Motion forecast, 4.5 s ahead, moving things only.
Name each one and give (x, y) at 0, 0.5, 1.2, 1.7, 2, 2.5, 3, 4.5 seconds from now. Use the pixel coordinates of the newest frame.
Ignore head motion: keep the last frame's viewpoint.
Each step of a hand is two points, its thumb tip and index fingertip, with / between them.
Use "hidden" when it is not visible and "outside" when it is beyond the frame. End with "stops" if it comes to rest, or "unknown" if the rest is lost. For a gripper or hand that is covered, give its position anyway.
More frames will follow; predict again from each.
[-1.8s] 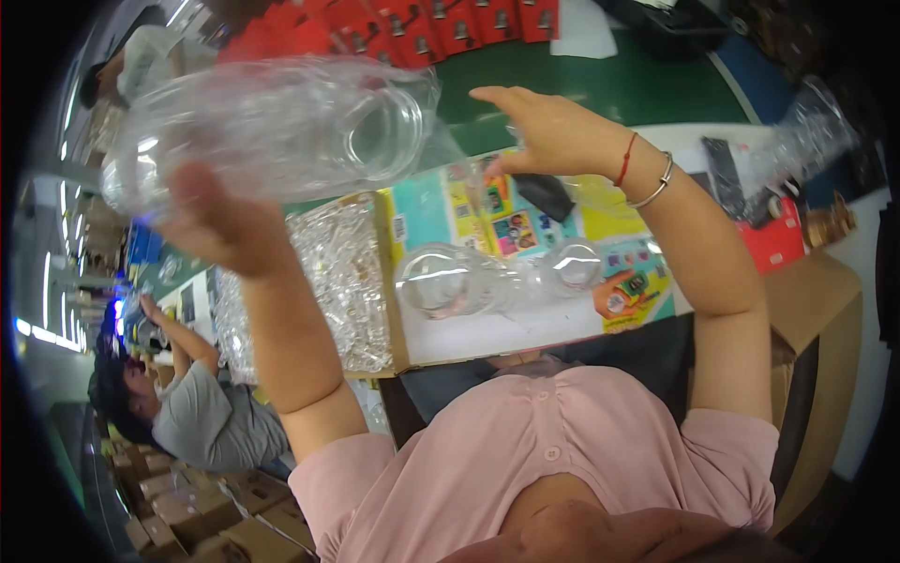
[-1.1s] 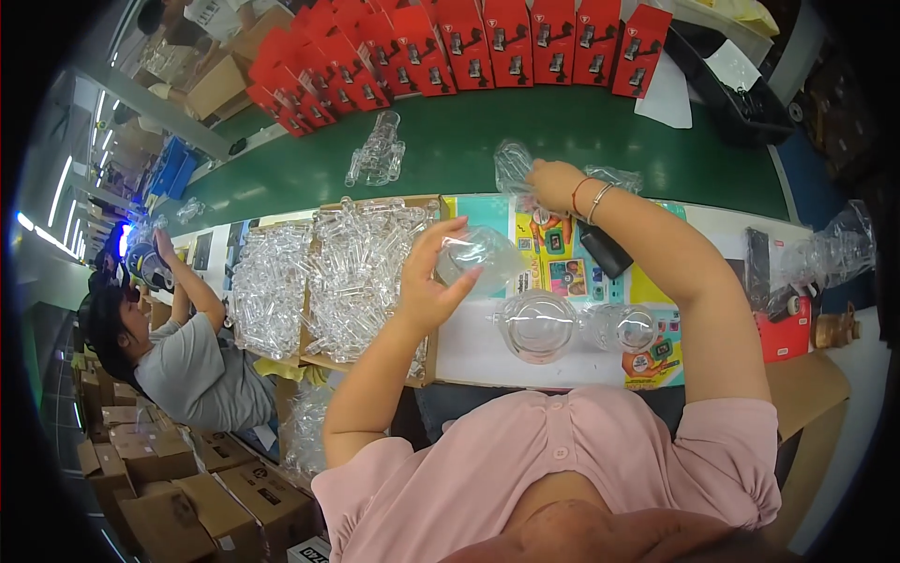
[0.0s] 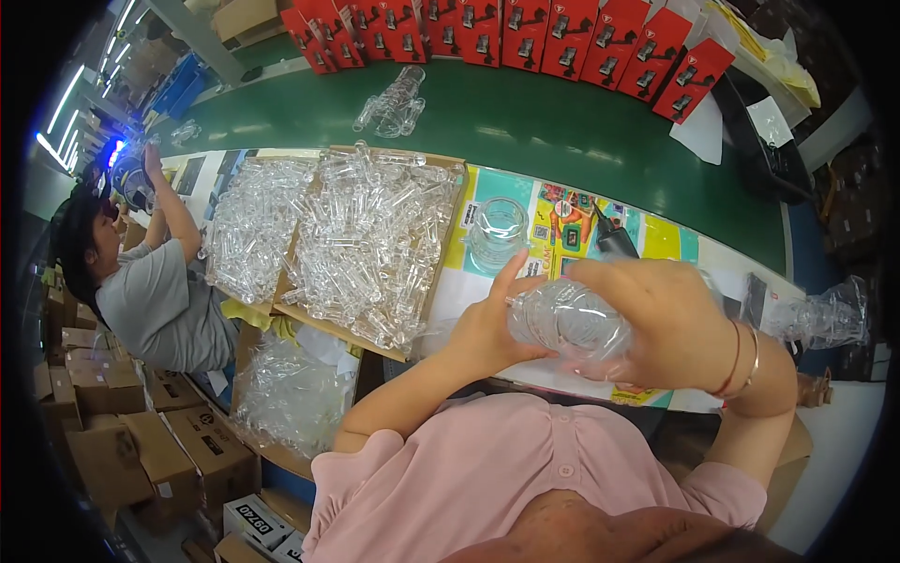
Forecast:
clear plastic lantern body: (570, 321) (695, 150) (577, 228) stops
clear plastic lantern body: (563, 312) (558, 311) (563, 312) (563, 312) (542, 309) (532, 296) stops
clear plastic bag: (443, 338) (445, 343) (405, 371) (503, 375) (501, 370) (489, 385) (373, 407) hidden
clear plastic bag: (577, 321) (771, 230) (707, 250) (791, 296) (778, 337) (730, 442) (398, 406) hidden
left hand: (550, 350)/(523, 255) (543, 347)/(525, 269) (299, 409)/(315, 371) (552, 347)/(544, 263) (547, 336)/(548, 269) (507, 389)/(502, 300) (373, 411)/(357, 380) (384, 359)/(386, 342)
right hand: (594, 363)/(583, 278) (814, 180)/(806, 127) (703, 223)/(702, 211) (841, 261)/(833, 243) (833, 312)/(840, 289) (790, 446)/(787, 434) (489, 454)/(469, 454) (506, 384)/(496, 367)

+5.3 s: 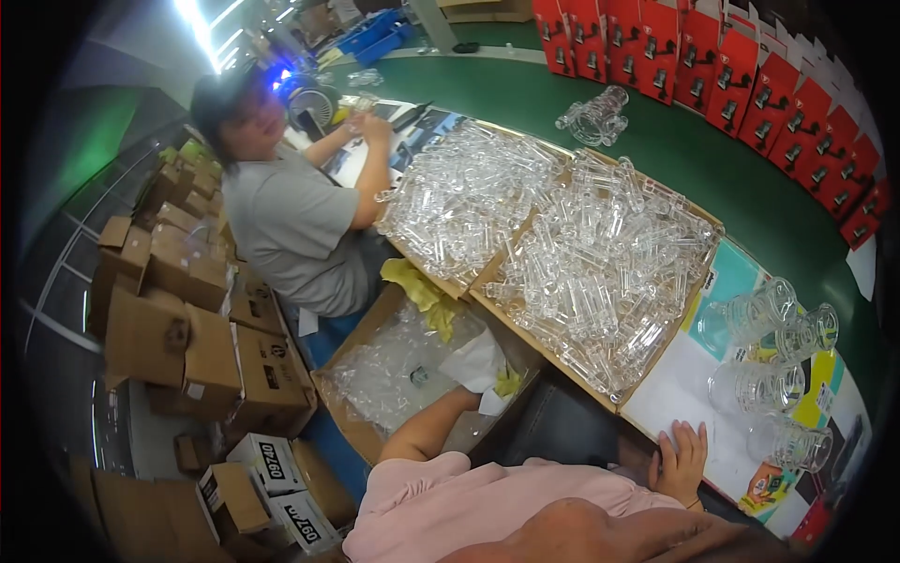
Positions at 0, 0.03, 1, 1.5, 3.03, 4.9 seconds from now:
left hand: (497, 388)/(508, 373) (493, 391)/(504, 376) (515, 363)/(517, 355) (538, 400)/(549, 391) (505, 261)/(487, 246) (691, 454)/(700, 424)
right hand: (662, 456)/(665, 437) (661, 456)/(664, 437) outside unknown

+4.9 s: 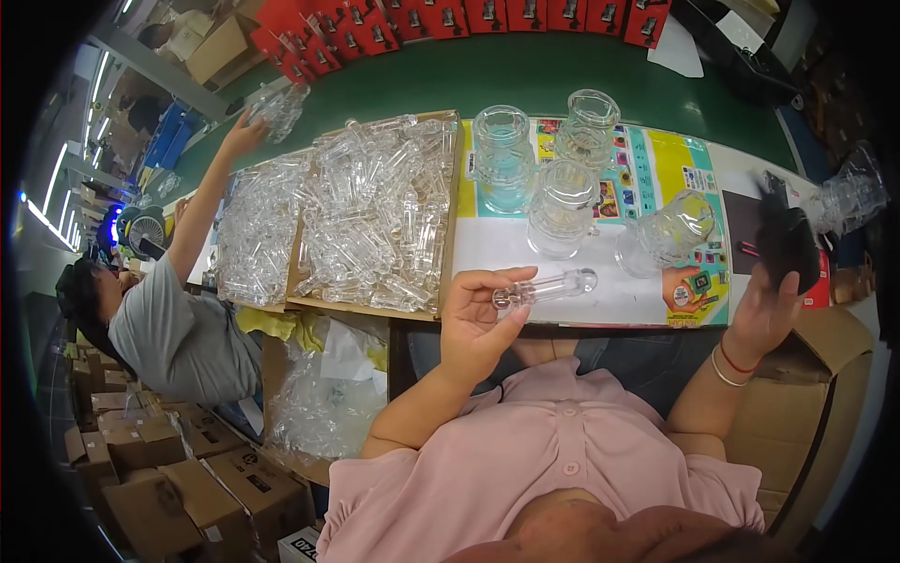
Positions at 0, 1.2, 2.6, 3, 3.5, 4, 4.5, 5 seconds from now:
black glue bottle: (786, 242) (658, 365) (651, 340) (615, 427) (648, 406) (601, 429) (630, 367) (712, 310)
small clear plastic handle: (546, 289) (561, 296) (543, 295) (538, 313) (527, 347) (544, 333) (506, 292) (508, 244)
left hand: (526, 312)/(505, 280) (534, 344)/(503, 316) (530, 338)/(515, 323) (526, 340)/(511, 317) (527, 367)/(502, 318) (521, 354)/(489, 319) (505, 322)/(491, 306) (514, 249)/(491, 222)
right hand: (796, 283)/(801, 244) (648, 386)/(668, 319) (647, 348)/(659, 293) (600, 437)/(621, 421) (626, 446)/(658, 393) (603, 429)/(610, 431) (615, 403)/(643, 347) (748, 327)/(740, 278)

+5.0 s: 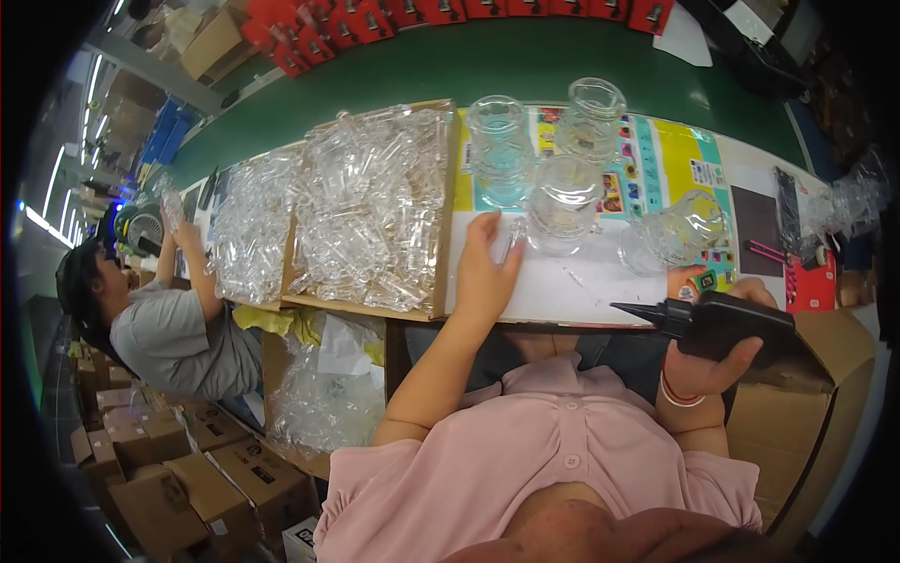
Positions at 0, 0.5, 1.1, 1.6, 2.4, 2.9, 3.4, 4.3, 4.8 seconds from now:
black glue bottle: (723, 327) (723, 339) (718, 345) (709, 370) (654, 409) (670, 359) (642, 424) (628, 450) (596, 455)
small clear plastic handle: hidden hidden (355, 254) (540, 296) (561, 308) (564, 315) (537, 314) (557, 349) (533, 311)
left hand: (518, 244)/(494, 216) (388, 254)/(365, 248) (368, 249)/(345, 244) (515, 328)/(498, 294) (534, 355)/(524, 323) (531, 356)/(528, 332) (519, 350)/(520, 327) (529, 375)/(520, 323) (515, 346)/(516, 320)
right hand: (758, 346)/(753, 291) (752, 361)/(765, 306) (746, 366)/(757, 307) (735, 397)/(732, 313) (640, 446)/(678, 373) (677, 375)/(679, 301) (610, 453)/(650, 403) (610, 461)/(642, 445) (599, 459)/(610, 462)

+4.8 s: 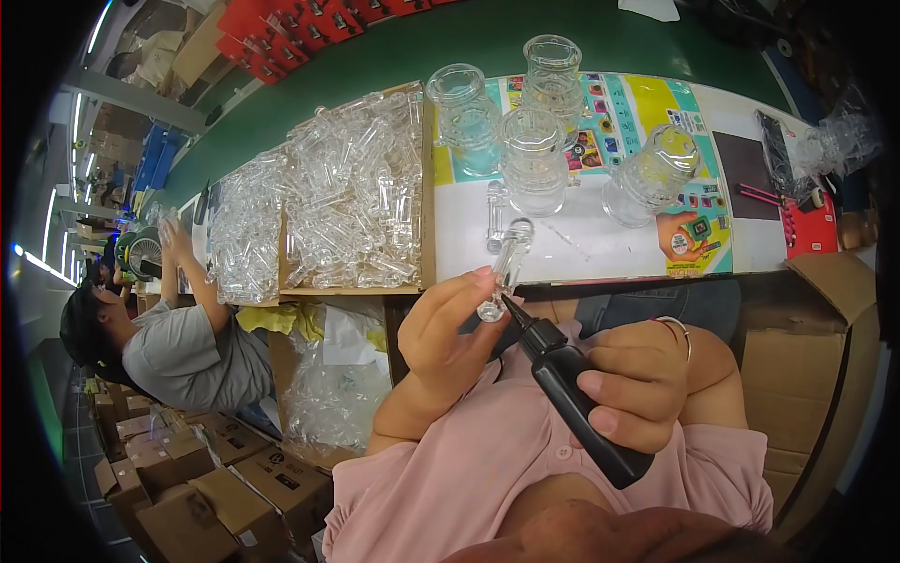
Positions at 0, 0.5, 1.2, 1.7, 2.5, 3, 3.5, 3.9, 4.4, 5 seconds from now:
clear plastic lantern body: (652, 175) (652, 175) (652, 175) (631, 177) (590, 247) (539, 406) (431, 326) (411, 304) (392, 305) (472, 280)
black glue bottle: (586, 405) (764, 133) (688, 100) stops
small clear plastic handle: (496, 214) (496, 214) (496, 214) (496, 214) (496, 214) (496, 214) (496, 214) (496, 214) (482, 218) (576, 290)
small clear plastic handle: (506, 267) (569, 291) (641, 274) (679, 223) (656, 282) (478, 378) (436, 359) (408, 347) (381, 333) (445, 329)
left hand: (495, 306)/(487, 276) (560, 297)/(562, 244) (632, 261)/(637, 254) (638, 235)/(602, 176) (609, 353)/(584, 244) (521, 399)/(529, 331) (490, 376)/(456, 283) (401, 352)/(389, 278) (393, 349)/(370, 288) (461, 344)/(441, 255)
right hand: (592, 411)/(600, 411) (786, 151)/(782, 138) (709, 256)/(711, 220) (714, 203)/(697, 188) (670, 305)/(667, 255) (613, 378)/(514, 322) (516, 299)/(486, 224) (470, 364)/(440, 292) (501, 245)/(492, 216) (602, 291)/(555, 247)

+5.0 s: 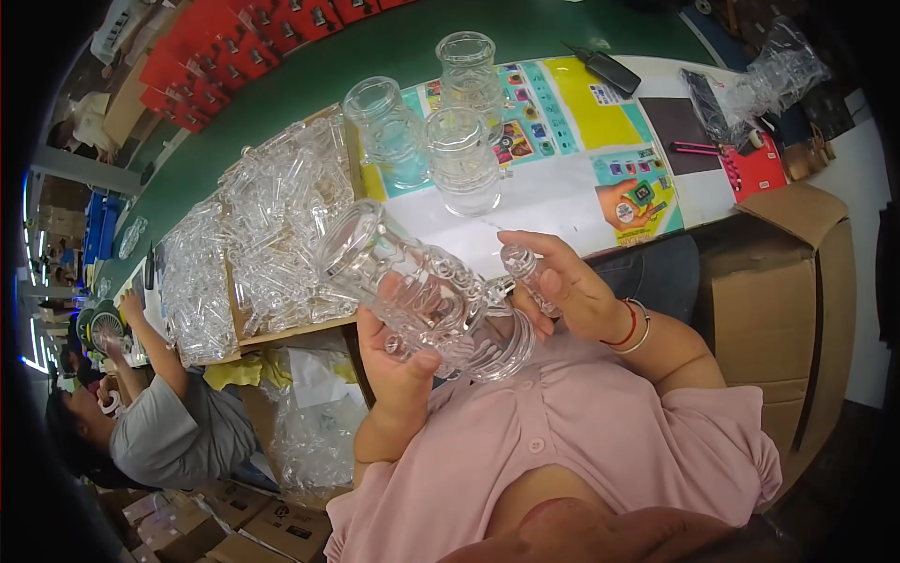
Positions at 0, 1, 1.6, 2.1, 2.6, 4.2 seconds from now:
clear plastic lantern body: (463, 159) (463, 159) (463, 159) (463, 159) (479, 155) (500, 411)
clear plastic lantern body: (425, 293) (433, 288) (440, 254) (419, 236) stops
small clear plastic handle: (532, 280) (536, 293) (573, 180) (555, 174) (550, 175) hidden
small clear plastic handle: (408, 348) (417, 355) (414, 302) hidden hidden hidden
left hand: (427, 360)/(389, 274) (446, 352)/(401, 270) (436, 260)/(380, 238) (471, 301)/(443, 264) (470, 209)/(437, 149) (492, 378)/(477, 314)
right hand: (559, 275)/(502, 242) (548, 303)/(522, 249) (593, 170)/(561, 158) (571, 161)/(549, 154) (567, 164)/(549, 153) (590, 360)/(465, 328)

